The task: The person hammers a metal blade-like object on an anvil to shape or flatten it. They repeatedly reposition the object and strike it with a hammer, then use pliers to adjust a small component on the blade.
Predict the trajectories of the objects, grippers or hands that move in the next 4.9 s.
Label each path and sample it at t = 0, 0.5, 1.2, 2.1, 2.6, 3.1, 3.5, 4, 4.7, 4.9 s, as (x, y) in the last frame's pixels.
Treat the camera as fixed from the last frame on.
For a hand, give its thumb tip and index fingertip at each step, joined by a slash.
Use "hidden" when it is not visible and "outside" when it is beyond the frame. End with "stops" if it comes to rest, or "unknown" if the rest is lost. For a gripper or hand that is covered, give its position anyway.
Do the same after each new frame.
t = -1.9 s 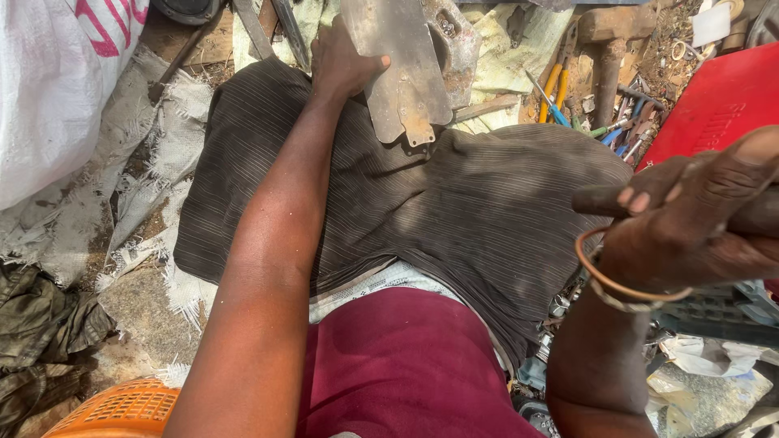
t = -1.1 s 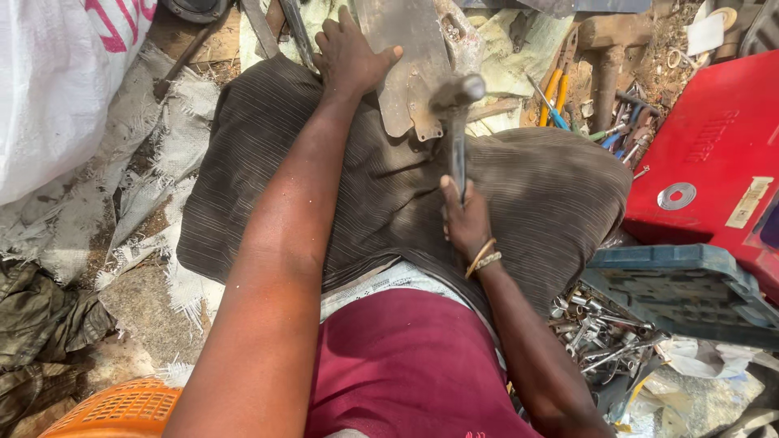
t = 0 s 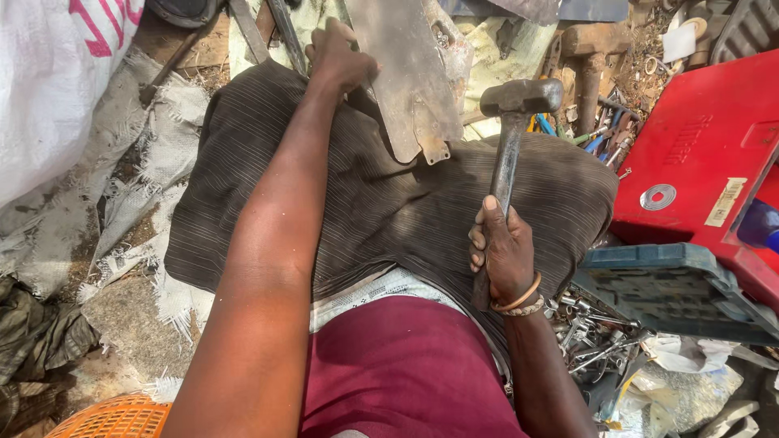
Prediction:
steel hammer with metal handle: (506, 164) (710, 211) (719, 199) (428, 140) (440, 155) (501, 130) (561, 111) (515, 106) (488, 113) (488, 113)
flat metal fan blade with bracket: (402, 61) (408, 77) (401, 63) (392, 49) (401, 63) (400, 58) (395, 56) (389, 58) (389, 58) (399, 56)
pointed steel punch: (287, 30) (287, 30) (287, 30) (287, 30) (287, 30) (287, 30) (287, 30) outside outside outside
left hand: (365, 61)/(339, 19) (388, 50)/(351, 12) (379, 37)/(338, 4) (382, 37)/outside (381, 35)/outside (377, 36)/outside (375, 31)/outside (309, 2)/outside outside outside
right hand: (493, 196)/(480, 218) (684, 221)/(642, 199) (667, 219)/(625, 201) (432, 195)/(436, 215) (449, 185)/(448, 203) (459, 176)/(463, 196) (503, 173)/(490, 192) (497, 132)/(498, 135) (446, 151)/(469, 126) (407, 185)/(424, 150)

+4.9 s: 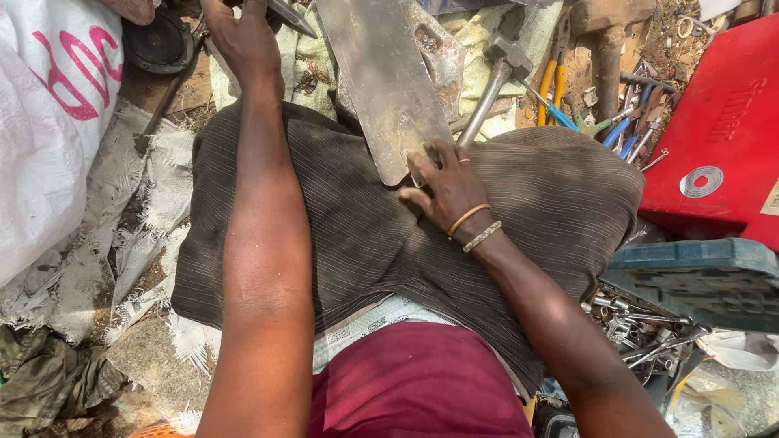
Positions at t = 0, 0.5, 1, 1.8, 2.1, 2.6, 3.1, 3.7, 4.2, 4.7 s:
steel hammer with metal handle: (482, 107) (482, 107) (482, 107) (482, 107) (482, 107) (482, 107) (482, 107) (480, 118) (529, 98) (501, 35)
flat metal fan blade with bracket: (377, 67) (406, 23) outside (400, 1) outside outside stops
pointed steel punch: (270, 6) (282, 13) (284, 15) outside outside outside outside outside outside outside
left hand: outside outside (276, 2)/outside (371, 0)/outside outside (446, 13)/(437, 8) (444, 7)/outside (441, 12)/outside (445, 31)/(446, 7) (446, 27)/(448, 8)
right hand: (402, 198)/(416, 160) (460, 118)/(460, 94) (422, 93)/(438, 26) (409, 104)/(426, 50) (449, 106)/(487, 91) (477, 104)/(509, 96) (461, 108)/(478, 93) (462, 133)/(485, 126) (520, 104)/(528, 92) (512, 68)/(539, 30)

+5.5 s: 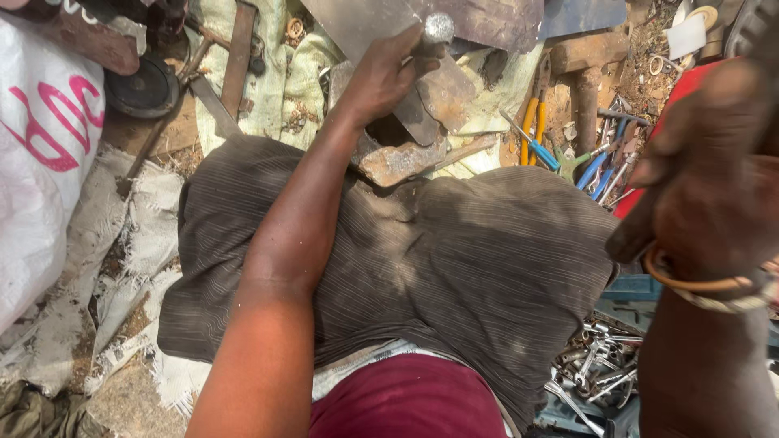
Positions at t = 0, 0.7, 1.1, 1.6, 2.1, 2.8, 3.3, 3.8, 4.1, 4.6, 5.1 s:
steel hammer with metal handle: (712, 134) (732, 127) (550, 150) (501, 158) (479, 157) (495, 190) (482, 191) (478, 192) (478, 188) (473, 188) (496, 126)
flat metal fan blade with bracket: (359, 17) (359, 17) (359, 17) (359, 17) (359, 17) (390, 38) (369, 37) (363, 41) (357, 38) (349, 43) (369, 47)
pointed steel punch: (427, 46) (437, 49) (401, 47) (441, 65) (431, 71) (354, 26) (282, 18) (299, 48) (283, 46) (276, 49) (288, 30)
left hand: (431, 68)/(437, 48) (442, 75)/(438, 60) (414, 44)/(410, 27) (456, 78)/(445, 60) (458, 73)/(439, 61) (366, 9)/(364, 8) (318, 3)/(278, 9) (320, 28)/(302, 23) (298, 14)/(281, 17) (299, 23)/(276, 19) (324, 26)/(297, 11)
right hand: (699, 119)/(653, 105) (655, 79)/(667, 50) (528, 154)/(524, 154) (477, 177)/(501, 149) (466, 180)/(496, 154) (480, 183)/(477, 171) (465, 190)/(462, 179) (466, 189)/(463, 184) (467, 188)/(461, 186) (459, 190)/(454, 186) (460, 146)/(489, 115)

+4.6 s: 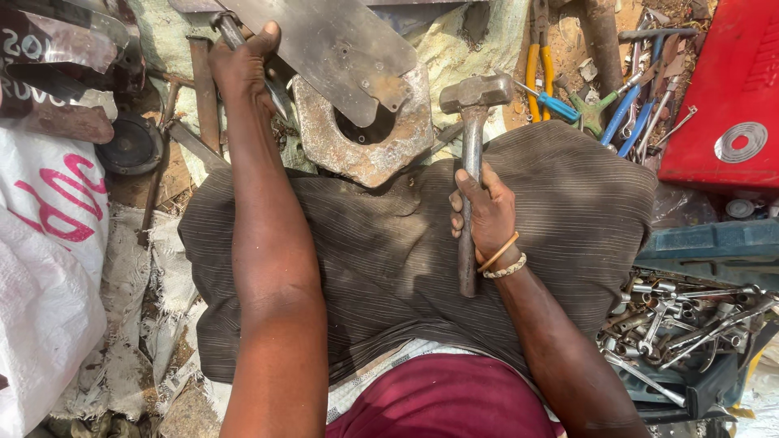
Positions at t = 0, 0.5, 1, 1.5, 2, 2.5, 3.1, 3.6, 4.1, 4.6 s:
steel hammer with metal handle: (471, 168) (475, 100) (426, 111) (438, 125) (440, 125) (452, 124) (503, 76) (721, 174) (497, 142) (475, 148)
flat metal fan blade with bracket: (323, 36) (341, 36) (330, 28) (289, 38) stops
pointed steel punch: (253, 63) (257, 42) (257, 46) (365, 24) (375, 24) (395, 31) (409, 14) (352, 29) (391, 46) (373, 40)
left hand: (268, 31)/(246, 32) (289, 28)/(262, 19) (286, 31)/(247, 31) (364, 11)/outside (393, 17)/(398, 3) (415, 36)/(411, 16) (431, 46)/(430, 18) (349, 5)/(350, 28) (413, 44)/(401, 36) (387, 28)/(372, 26)
right hand: (458, 172)/(455, 167) (440, 129)/(469, 86) (417, 134)/(435, 105) (427, 132)/(424, 125) (432, 127)/(430, 122) (444, 119)/(444, 118) (510, 98)/(521, 103) (644, 165)/(628, 161) (473, 164)/(472, 149) (459, 168)/(457, 165)

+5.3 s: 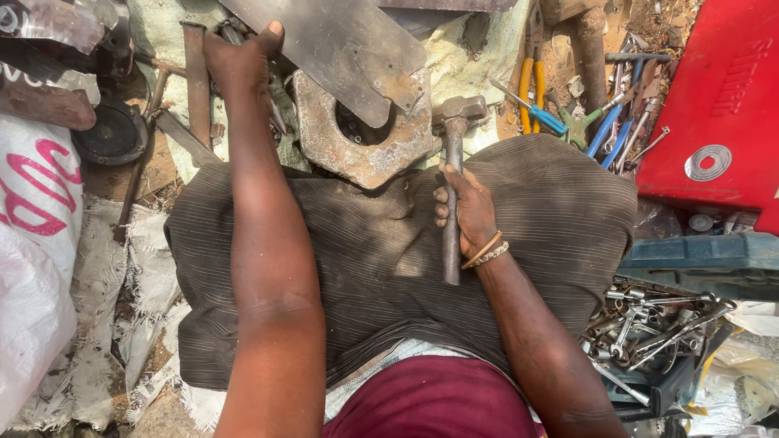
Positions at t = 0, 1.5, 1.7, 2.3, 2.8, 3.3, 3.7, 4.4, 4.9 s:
steel hammer with metal handle: (454, 173) (408, 111) (432, 121) (419, 153) (421, 150) (421, 152) (700, 166) (649, 77) (583, 61)
flat metal fan blade with bracket: (329, 34) (327, 30) (318, 32) (291, 19) stops
pointed steel punch: (253, 67) hidden hidden (341, 37) (382, 20) (387, 27) (402, 48) (407, 38) (406, 37)
left hand: (279, 30)/(244, 27) (282, 37)/(254, 26) (288, 38)/(264, 37) (337, 2)/(343, 22) (409, 35)/(404, 8) (402, 44)/(400, 14) (413, 68)/(411, 29) (417, 70)/(406, 48) (411, 66)/(402, 53)
right hand: (447, 169)/(439, 171) (402, 131)/(426, 132) (420, 163)/(431, 167) (408, 175)/(421, 175) (408, 173)/(419, 177) (408, 174)/(419, 180) (571, 162)/(570, 154) (482, 108)/(504, 117) (484, 116)/(506, 116)

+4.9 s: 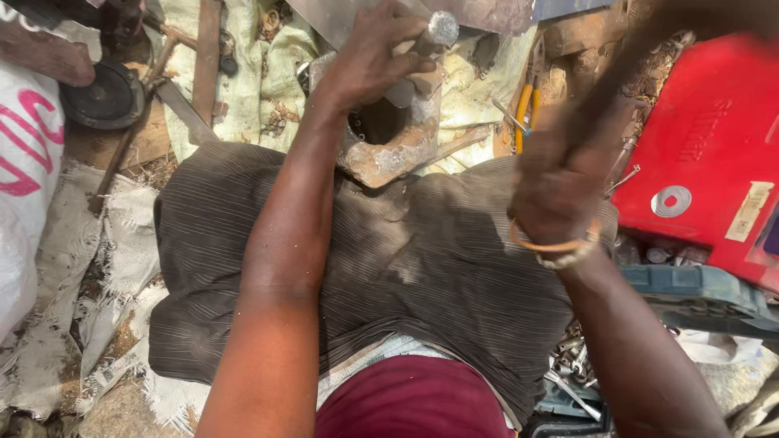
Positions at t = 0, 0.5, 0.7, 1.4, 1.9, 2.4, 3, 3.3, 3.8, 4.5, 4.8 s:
steel hammer with metal handle: (602, 91) (597, 98) (495, 161) (460, 207) (570, 96) (459, 211) (461, 167) (478, 184) (456, 174) (448, 169) (447, 156)
pointed steel punch: (430, 44) (439, 42) (403, 39) (398, 32) (425, 46) (371, 19) (437, 62) (423, 72) (427, 76) (395, 84) (380, 87)
left hand: (430, 72)/(422, 58) (438, 76)/(433, 53) (416, 43)/(413, 30) (410, 47)/(405, 32) (427, 75)/(418, 58) (385, 12)/(388, 12) (457, 76)/(444, 70) (448, 61)/(426, 52) (447, 58)/(410, 37) (422, 63)/(359, 45) (400, 70)/(339, 59)
right hand: (505, 129)/(523, 132) (534, 135)/(544, 128) (475, 177)/(482, 186) (449, 213)/(452, 230) (489, 139)/(510, 132) (451, 200)/(450, 214) (435, 195)/(439, 201) (449, 191)/(451, 198) (433, 186)/(440, 193) (428, 181)/(425, 194) (423, 179)/(426, 187)

